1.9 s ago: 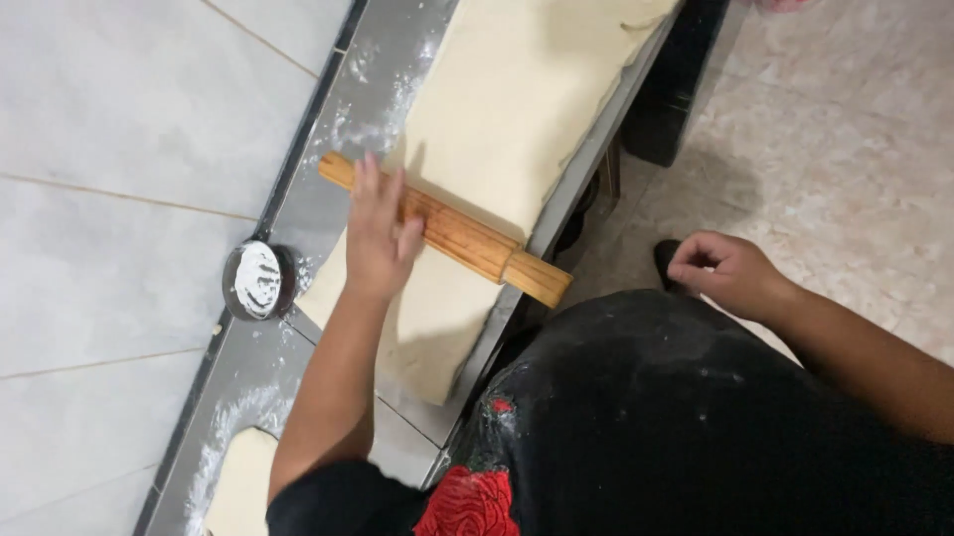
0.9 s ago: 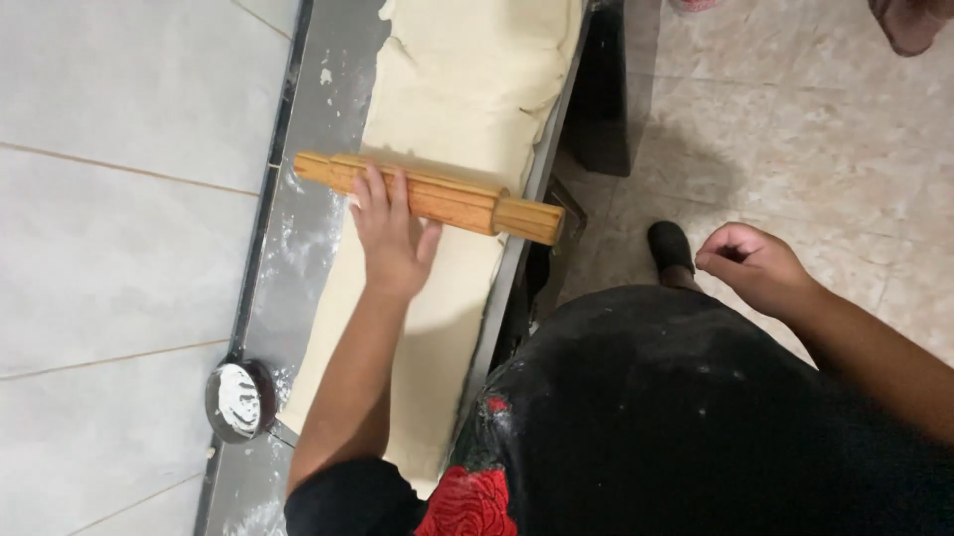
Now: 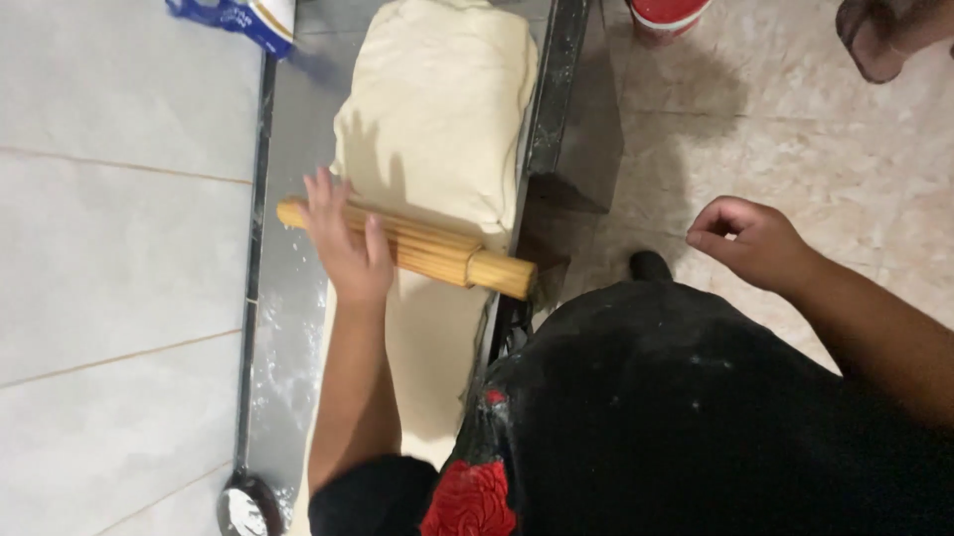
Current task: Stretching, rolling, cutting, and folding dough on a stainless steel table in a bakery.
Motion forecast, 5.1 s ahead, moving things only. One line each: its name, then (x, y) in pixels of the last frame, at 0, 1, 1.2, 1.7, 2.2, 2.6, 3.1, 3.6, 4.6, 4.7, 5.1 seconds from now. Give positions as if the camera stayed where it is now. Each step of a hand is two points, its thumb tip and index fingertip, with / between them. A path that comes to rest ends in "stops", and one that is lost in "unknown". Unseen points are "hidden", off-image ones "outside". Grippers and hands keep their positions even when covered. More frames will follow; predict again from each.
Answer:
wooden rolling pin: (405, 246) (423, 124) (430, 136) (454, 26) (430, 134) outside (435, 75) outside (440, 89) (430, 68) (467, 50)
thin metal cutting blade: hidden outside outside outside outside outside outside outside (539, 45) (526, 13) outside
left hand: (376, 216)/(352, 179) (416, 36)/outside (444, 174)/(404, 119) outside (467, 143)/(406, 86) outside (462, 75)/(404, 19) outside (346, 113)/(350, 73) (345, 129)/(339, 95) (478, 167)/(423, 162)
right hand: (693, 240)/(699, 240) (705, 193)/(710, 191) (719, 167)/(725, 166) (694, 28)/(700, 24) outside outside outside outside (582, 95)/(567, 39) (571, 28)/outside outside

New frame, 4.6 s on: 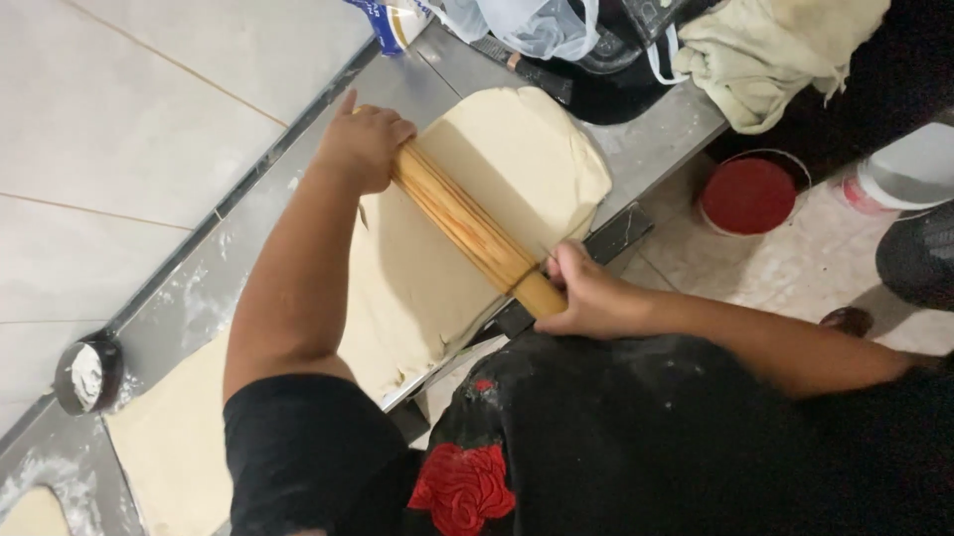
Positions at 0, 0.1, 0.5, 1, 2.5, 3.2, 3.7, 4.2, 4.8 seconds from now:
wooden rolling pin: (459, 219) (459, 210) (498, 226) (449, 161) (450, 158) (323, 141) (286, 133) stops
thin metal cutting blade: (547, 256) (556, 227) (596, 105) (473, 12) hidden (347, 55) (458, 102) (630, 133) (655, 259)
left hand: (382, 164)/(409, 136) (364, 192)/(380, 162) (436, 305)/(401, 265) (337, 166)/(279, 154) (391, 362)/(319, 344) (397, 357)/(345, 331) (302, 380)/(259, 369) (152, 435)/(115, 444) (207, 376)/(172, 370)
right hand: (540, 324)/(564, 275) (567, 278)/(586, 227) (580, 154)/(597, 113) (466, 27)/(475, 1) (543, 146)/(543, 89) (380, 124)/(346, 61) (440, 95)/(455, 111) (626, 174)/(620, 149) (639, 279)/(637, 288)

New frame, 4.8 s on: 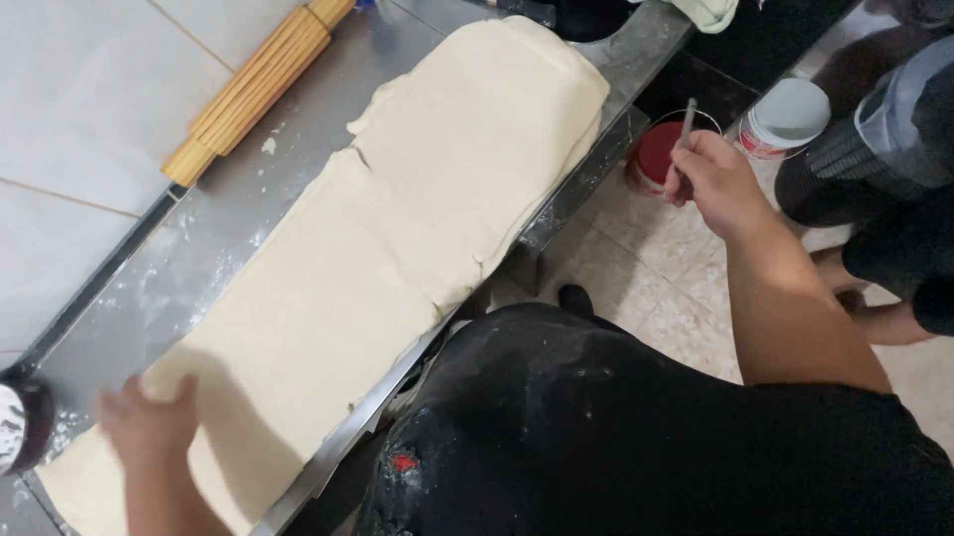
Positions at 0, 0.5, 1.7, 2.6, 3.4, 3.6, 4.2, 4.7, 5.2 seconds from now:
thin metal cutting blade: (687, 127) (663, 72) (633, 47) (608, 20) (449, 42) (445, 40) (469, 59) (504, 80) (579, 130)
left hand: (195, 378)/(141, 385) (530, 99)/(542, 65) (582, 80)/(594, 75) (495, 73)/(454, 36) (465, 75)/(443, 47) stops
right hand: (676, 149)/(674, 158) (663, 98)/(665, 93) (641, 55)/(642, 50) (622, 42)/(616, 29) (472, 51)/(463, 44) (469, 55)/(469, 52) (493, 67)/(482, 60) (530, 84)/(518, 84) (611, 143)/(596, 141)

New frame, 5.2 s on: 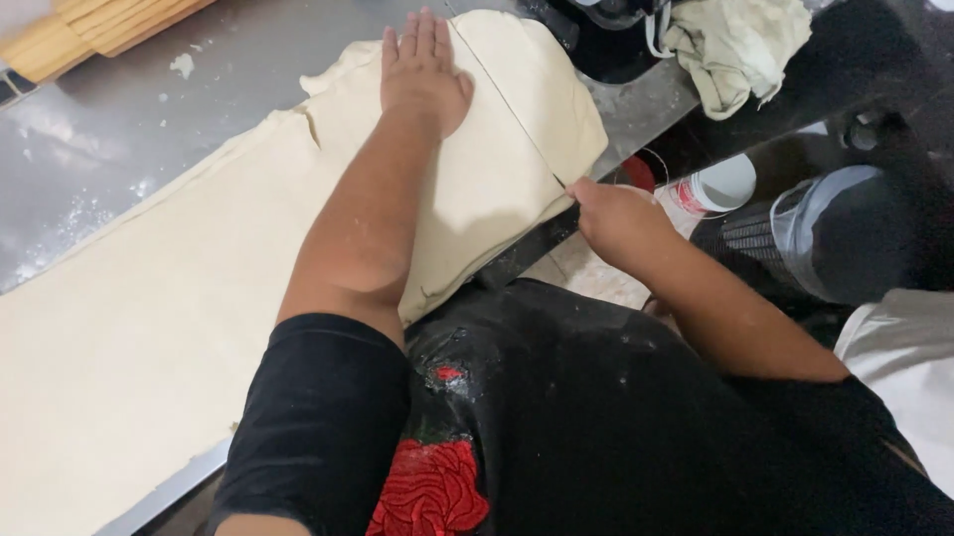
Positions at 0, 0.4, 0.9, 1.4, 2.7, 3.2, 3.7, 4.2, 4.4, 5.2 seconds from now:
thin metal cutting blade: (563, 185) (617, 224) (586, 229) (584, 162) (465, 29) (537, 137) (580, 228) (498, 111) (417, 66) (405, 51)
left hand: (463, 72)/(441, 23) (466, 68)/(454, 17) (564, 210)/(561, 212) (545, 179)/(552, 186) (474, 118)/(443, 58) (477, 114)/(444, 54) unknown
right hand: (592, 212)/(577, 200) (641, 251)/(624, 226) (612, 253)/(599, 203) (558, 177)/(569, 173) (484, 50)/(476, 37) (555, 147)/(546, 135) (603, 246)/(588, 227) (524, 132)/(510, 108) (443, 82)/(428, 56) (428, 72)/(421, 58)

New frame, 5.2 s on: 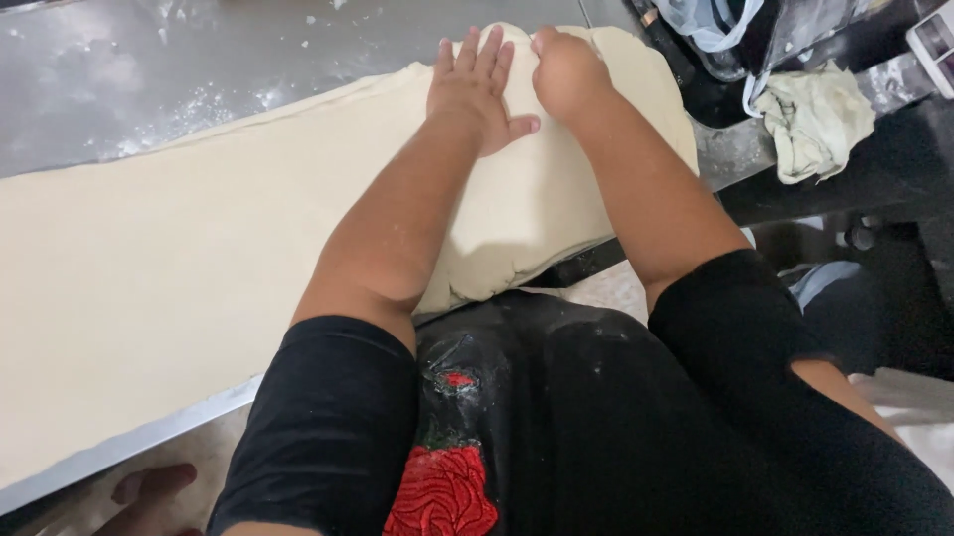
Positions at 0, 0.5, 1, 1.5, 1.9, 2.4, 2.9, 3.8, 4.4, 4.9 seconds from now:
thin metal cutting blade: (534, 40) (586, 175) (608, 207) (479, 50) (459, 41) (503, 130) (552, 271) (421, 70) (426, 91) (462, 210)
left hand: (542, 121)/(512, 45) (545, 121)/(513, 43) (519, 95)/(503, 32) (479, 112)/(462, 50) (467, 103)/(460, 51) (468, 103)/(459, 50) (469, 103)/(463, 47) (415, 135)/(399, 70) (411, 122)/(403, 67) (411, 125)/(401, 67)
right hand: (550, 65)/(544, 52) (603, 193)/(590, 173) (621, 229)/(615, 209) (496, 70)/(489, 54) (475, 41)/(465, 70) (520, 150)/(509, 138) (568, 293)/(555, 268) (432, 93)/(430, 64) (438, 122)/(440, 104) (479, 224)/(468, 203)

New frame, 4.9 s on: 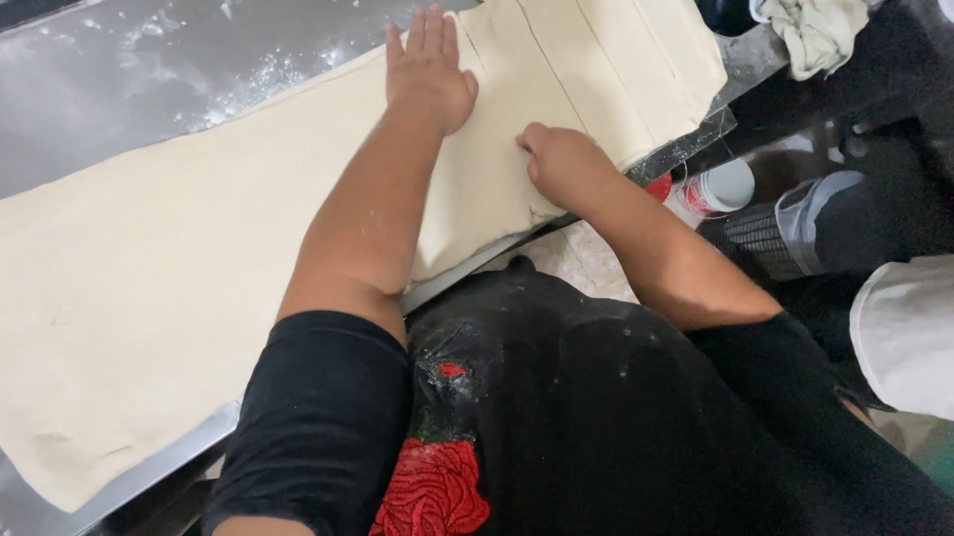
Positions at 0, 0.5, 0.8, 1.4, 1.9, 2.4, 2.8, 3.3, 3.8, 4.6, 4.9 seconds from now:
thin metal cutting blade: (522, 147) (577, 253) (607, 190) (416, 45) (385, 45) (412, 83) (463, 171) (524, 259) (346, 78) (311, 71) (331, 92)
left hand: (470, 70)/(450, 19) (476, 73)/(455, 20) (475, 70)/(454, 11) (424, 110)/(390, 48) (395, 93)/(389, 46) (393, 96)/(381, 43) (391, 93)/(380, 37) (394, 87)/(379, 35) (354, 136)/(307, 67) (316, 112)/(309, 65) (320, 109)/(310, 65)
right hand: (541, 156)/(524, 142) (610, 276)/(587, 261) (631, 213)/(608, 192) (435, 64)/(426, 48) (399, 59)/(405, 62) (427, 99)/(428, 97) (487, 195)/(476, 184) (536, 287)/(530, 258) (366, 100)/(363, 76) (319, 87)/(335, 96) (339, 108)/(352, 109)

